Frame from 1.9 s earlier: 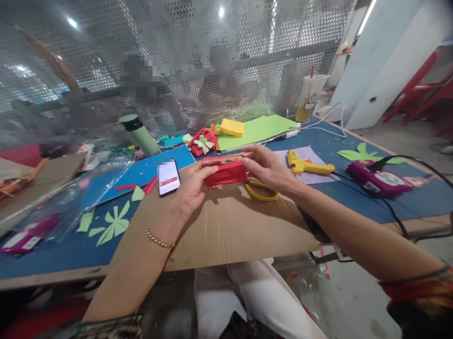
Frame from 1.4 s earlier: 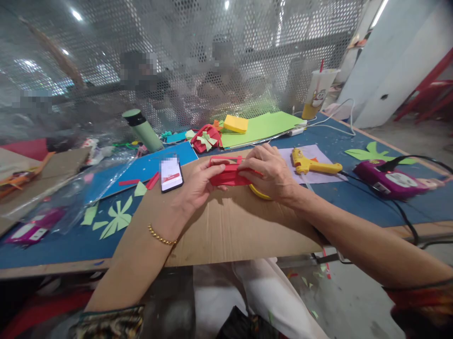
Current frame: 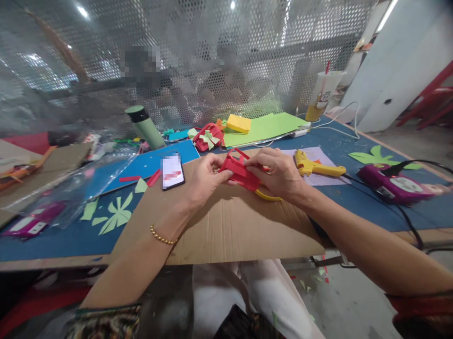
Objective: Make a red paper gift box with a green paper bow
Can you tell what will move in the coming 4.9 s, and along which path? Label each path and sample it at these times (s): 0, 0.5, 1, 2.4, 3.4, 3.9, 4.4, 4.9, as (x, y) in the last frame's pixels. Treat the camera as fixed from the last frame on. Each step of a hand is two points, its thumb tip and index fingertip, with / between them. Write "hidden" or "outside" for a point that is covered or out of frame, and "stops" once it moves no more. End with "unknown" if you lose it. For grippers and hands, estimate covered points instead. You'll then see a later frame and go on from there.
red paper box: (239, 171) (239, 173) (236, 173) (234, 178) stops
left hand: (237, 172)/(224, 167) (240, 169)/(225, 165) (233, 168)/(224, 160) (231, 173)/(235, 168) (231, 173)/(237, 169) (225, 175)/(231, 168) stops
right hand: (248, 164)/(244, 169) (245, 168)/(241, 174) (244, 176)/(239, 172) (240, 177)/(240, 177) (243, 181)/(243, 182) (245, 181)/(240, 180) (247, 181)/(245, 180) (242, 181)/(235, 175)

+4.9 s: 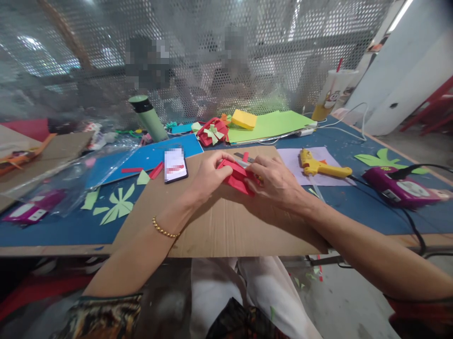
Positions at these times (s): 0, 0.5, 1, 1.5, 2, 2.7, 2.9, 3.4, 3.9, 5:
red paper box: (236, 176) (238, 174) (240, 173) (240, 170) (242, 174) (247, 176) (248, 178) (248, 178) (247, 178) (246, 181)
left hand: (230, 170)/(235, 164) (235, 162)/(233, 160) (235, 160)/(237, 154) (237, 172)/(240, 142) (238, 167)/(243, 165) (246, 169)/(251, 166) (245, 172)/(252, 166) (244, 176)/(237, 161) (241, 175)/(237, 163) (249, 167)/(246, 167)
right hand: (247, 177)/(239, 171) (248, 175)/(246, 172) (247, 167)/(239, 159) (249, 166)/(238, 165) (249, 169)/(237, 160) (251, 166)/(249, 170) (249, 166)/(250, 170) (248, 165)/(248, 171) (247, 168)/(240, 171) (245, 171)/(239, 173)

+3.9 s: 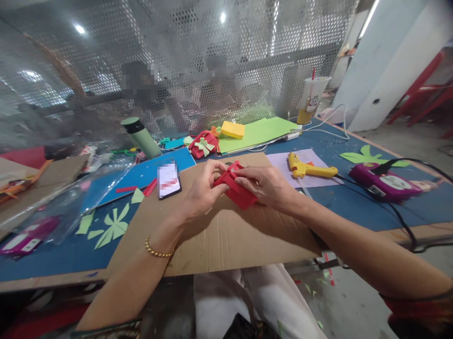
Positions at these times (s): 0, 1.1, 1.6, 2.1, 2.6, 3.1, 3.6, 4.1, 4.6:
red paper box: (237, 187) (236, 191) (237, 192) (228, 177) stops
left hand: (231, 185)/(226, 174) (236, 177)/(234, 177) (236, 176)/(235, 174) (218, 160)/(217, 161) (216, 158)/(214, 159) (216, 158)/(214, 162) stops
right hand: (236, 178)/(231, 181) (235, 181)/(230, 183) (235, 180)/(231, 182) (250, 155)/(250, 169) (238, 175)/(242, 181) (240, 176)/(243, 182) (241, 176)/(245, 182) (240, 177)/(245, 185) (241, 166)/(236, 171)

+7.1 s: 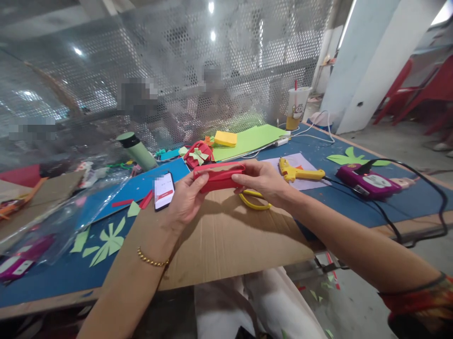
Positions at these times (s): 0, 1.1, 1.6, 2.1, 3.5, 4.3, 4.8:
red paper box: (219, 177) (221, 181) (221, 185) (223, 185) (224, 192) (223, 193) (213, 182)
left hand: (213, 172)/(212, 169) (219, 176)/(219, 172) (225, 179)/(222, 177) (219, 181)/(221, 176) (228, 185)/(227, 180) (225, 182)/(224, 179) (211, 174)/(212, 172)
right hand: (228, 180)/(226, 174) (232, 166)/(237, 174) (228, 183)/(236, 182) (231, 186)/(234, 183) (231, 188)/(242, 189) (226, 193)/(240, 192) (248, 155)/(247, 157)

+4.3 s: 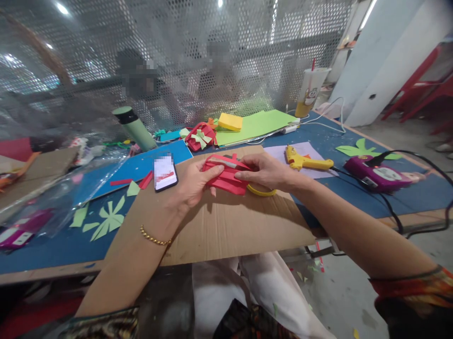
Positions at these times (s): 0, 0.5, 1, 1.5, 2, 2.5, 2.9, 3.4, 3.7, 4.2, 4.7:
red paper box: (227, 176) (217, 165) (217, 161) (216, 160) (218, 168) (218, 170) (218, 173) (219, 174) (218, 175) (219, 172) (218, 171)
left hand: (230, 165)/(229, 162) (216, 156)/(216, 155) (209, 150)/(210, 153) (206, 149)/(208, 152) (218, 153)/(218, 157) (216, 152)/(221, 159) (219, 154)/(222, 157) (214, 154)/(212, 140) (213, 157)/(219, 159) (214, 178)/(221, 159) (217, 178)/(223, 158)
right hand: (231, 176)/(245, 177) (256, 139)/(255, 141) (235, 164)/(237, 170) (240, 113)/(247, 127) (223, 169)/(217, 159) (225, 169)/(213, 164) (225, 173)/(219, 172) (223, 175)/(213, 169) (224, 176)/(217, 176) (226, 173)/(218, 172) (223, 174)/(217, 172)

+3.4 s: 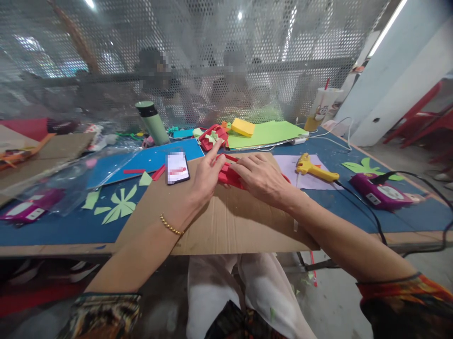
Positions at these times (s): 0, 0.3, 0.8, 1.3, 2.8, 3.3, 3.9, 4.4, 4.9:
red paper box: (231, 173) (230, 174) (232, 172) (231, 170) (236, 166) (235, 166) (232, 163) (235, 165) (236, 166)
yellow hot glue gun: (312, 169) (312, 169) (312, 169) (312, 169) (312, 169) (305, 164) (285, 164) (257, 182) (257, 181)
left hand: (229, 154)/(227, 141) (227, 157)/(233, 160) (226, 177)/(235, 160) (229, 177)/(236, 159) (227, 168)/(232, 157) (226, 165)/(229, 156) (225, 163)/(228, 158) (226, 166)/(231, 161) (228, 166)/(233, 162)
right hand: (236, 175)/(226, 168) (236, 176)/(228, 176) (238, 173)/(230, 172) (236, 174)/(229, 172) (316, 146)/(308, 148) (310, 171)/(312, 170) (286, 173)/(280, 165) (258, 189)/(261, 188) (258, 190)/(261, 188)

